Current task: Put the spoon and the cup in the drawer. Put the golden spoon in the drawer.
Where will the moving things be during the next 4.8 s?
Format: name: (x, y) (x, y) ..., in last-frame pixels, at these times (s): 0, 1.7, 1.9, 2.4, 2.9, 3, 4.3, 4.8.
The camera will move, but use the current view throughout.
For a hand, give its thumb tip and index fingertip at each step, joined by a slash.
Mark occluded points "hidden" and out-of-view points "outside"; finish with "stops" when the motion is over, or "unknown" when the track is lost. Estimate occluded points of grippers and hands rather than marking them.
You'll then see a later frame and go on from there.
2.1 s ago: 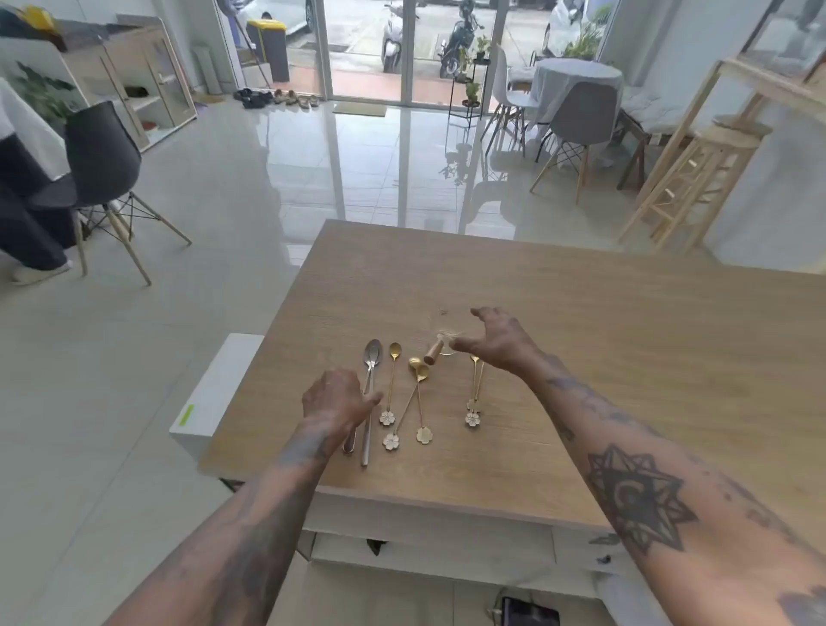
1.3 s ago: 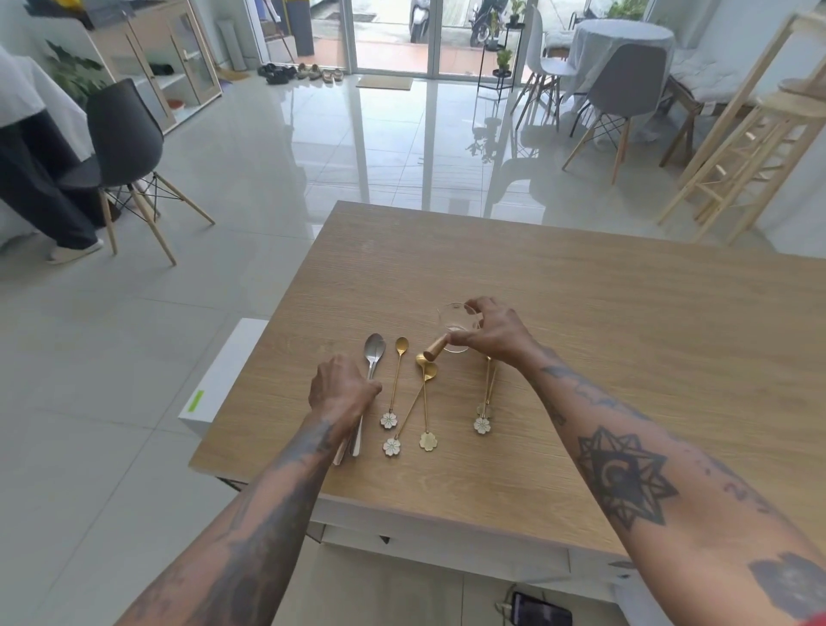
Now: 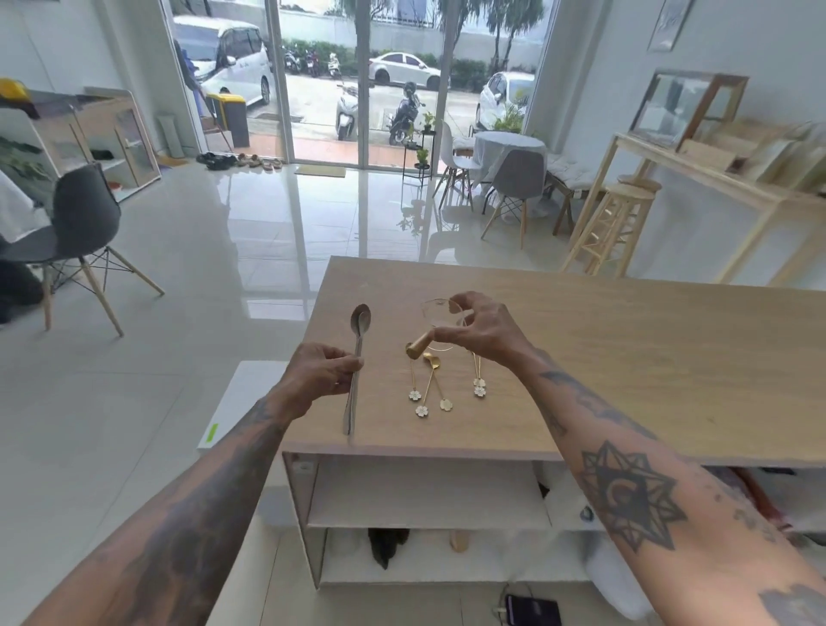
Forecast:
pair of long silver spoons: (355, 368) hidden (337, 478) hidden hidden hidden hidden (346, 481)
glass cup with wooden handle: (443, 323) (362, 463) stops
golden flower-handled spoon: (414, 377) (414, 377) (414, 377) (414, 377) (414, 377) (414, 377) (391, 268) (344, 407)
pair of golden flower-handled spoons: (478, 372) (478, 372) (478, 372) (478, 372) (478, 372) (478, 372) (502, 274) (452, 402)
right hand: (433, 333)/(450, 307) (363, 473)/(364, 441) (373, 468)/(375, 437) (479, 485)/(486, 495) (499, 359)/(495, 367) (494, 361)/(489, 368) (498, 277)/(505, 295) (447, 379)/(455, 406)

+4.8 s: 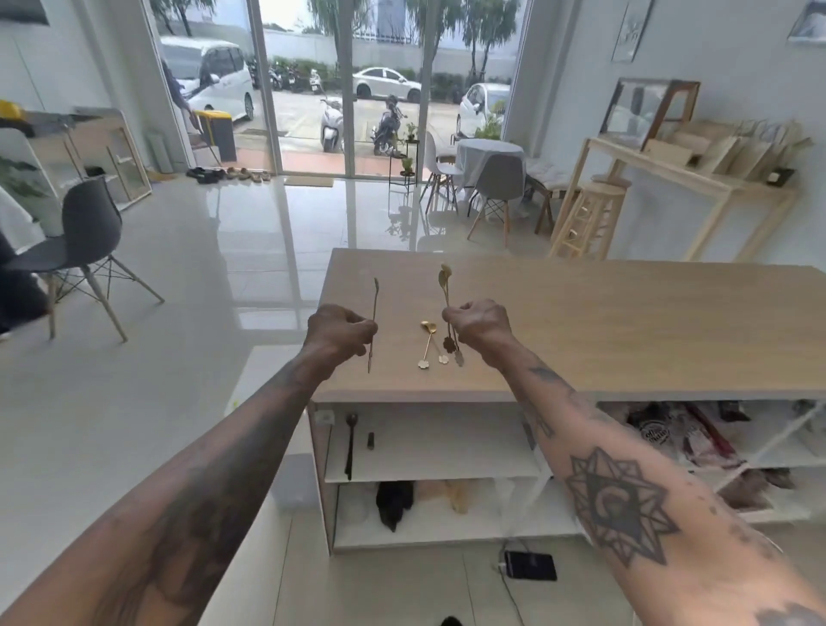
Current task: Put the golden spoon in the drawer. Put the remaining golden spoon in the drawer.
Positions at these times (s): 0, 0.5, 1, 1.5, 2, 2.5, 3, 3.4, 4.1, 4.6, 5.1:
golden flower-handled spoon: (373, 324) (385, 457) (397, 445) stops
pair of golden flower-handled spoons: (450, 315) (425, 457) (416, 443) (415, 436) stops
golden flower-handled spoon: (427, 346) (427, 346) (427, 346) (427, 346) (427, 346) (427, 346) (431, 343) (423, 298) (377, 307) (386, 452) (401, 440)
golden flower-handled spoon: (435, 343) (435, 343) (435, 343) (435, 343) (435, 343) (435, 343) (438, 339) (447, 291) (436, 304) (431, 446) (434, 444)
left hand: (372, 326)/(369, 336) (384, 465)/(384, 475) (391, 449)/(384, 453) (387, 438)/(384, 444) (380, 437)/(383, 441) (414, 337)/(415, 341) (429, 352)/(425, 357) (422, 307)/(422, 315) (370, 322)/(374, 337) (385, 459)/(383, 467) (393, 452)/(393, 459)
right hand: (446, 311)/(452, 328) (426, 460)/(430, 472) (418, 447)/(421, 451) (429, 436)/(430, 441) (453, 420)/(454, 433) (445, 333)/(444, 341) (441, 344)/(444, 352) (450, 300)/(449, 313) (442, 313)/(437, 331) (436, 453)/(436, 468) (438, 452)/(442, 459)

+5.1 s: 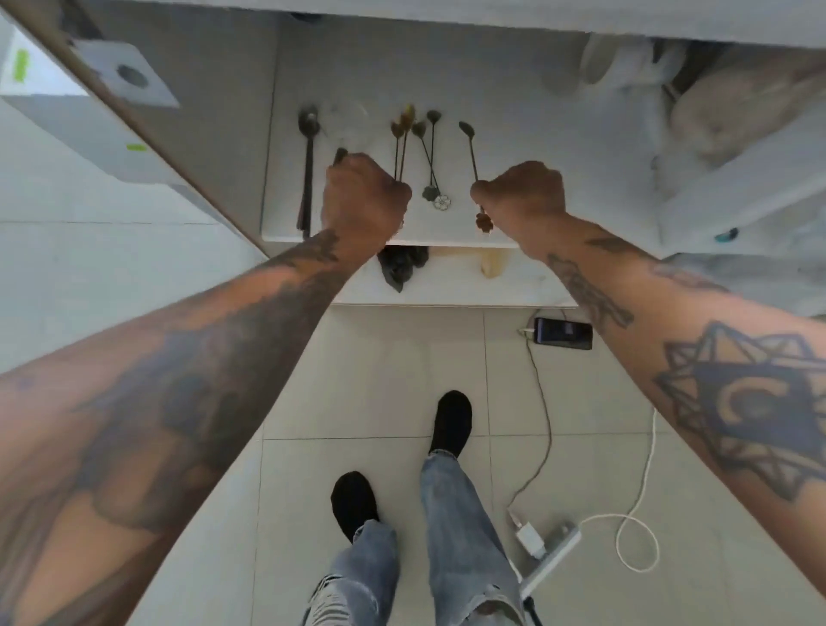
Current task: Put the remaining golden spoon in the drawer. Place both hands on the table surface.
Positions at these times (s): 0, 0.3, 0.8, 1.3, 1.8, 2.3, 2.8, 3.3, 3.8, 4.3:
golden flower-handled spoon: (476, 176) (453, 158) (455, 149) (455, 149) (455, 149) hidden hidden hidden hidden hidden
left hand: (386, 187)/(385, 202) (394, 180)/(381, 183) (370, 174)/(377, 171) unknown
right hand: (482, 194)/(489, 210) (460, 172)/(459, 183) (512, 157)/(512, 188) unknown

